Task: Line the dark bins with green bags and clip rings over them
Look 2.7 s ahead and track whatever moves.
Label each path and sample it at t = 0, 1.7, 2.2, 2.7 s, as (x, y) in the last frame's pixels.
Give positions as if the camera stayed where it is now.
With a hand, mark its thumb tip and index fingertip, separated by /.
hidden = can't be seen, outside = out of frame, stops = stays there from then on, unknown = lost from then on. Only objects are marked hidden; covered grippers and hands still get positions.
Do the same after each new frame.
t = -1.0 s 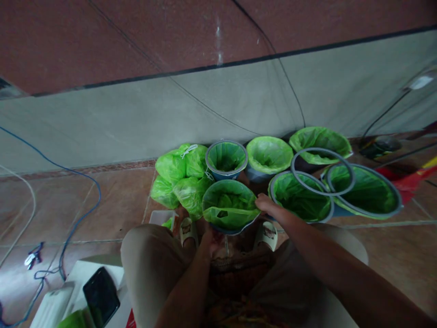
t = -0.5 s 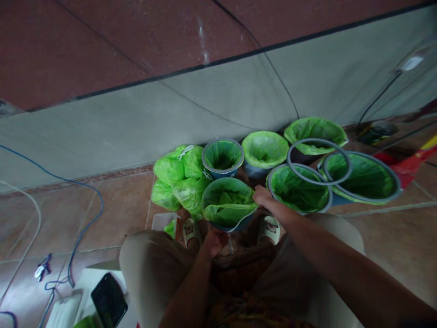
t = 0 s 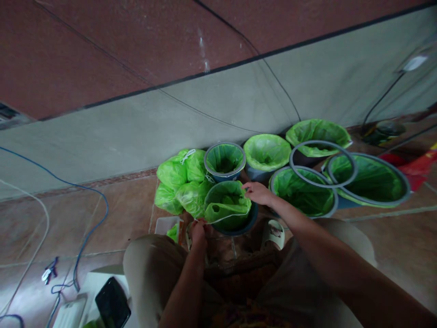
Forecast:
right hand: (246, 195)/(241, 190) (233, 176)/(231, 176) (247, 170)/(244, 170) (241, 175)/(237, 175)

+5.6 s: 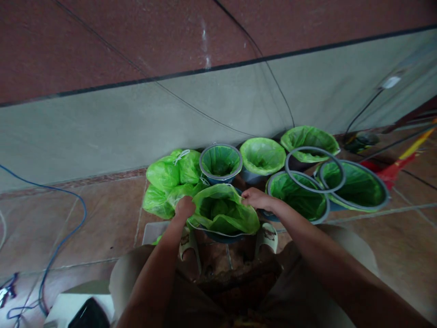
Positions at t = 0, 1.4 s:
left hand: (196, 201)/(195, 201) (210, 218)/(210, 217)
right hand: (243, 205)/(243, 208) (241, 209)/(235, 201)

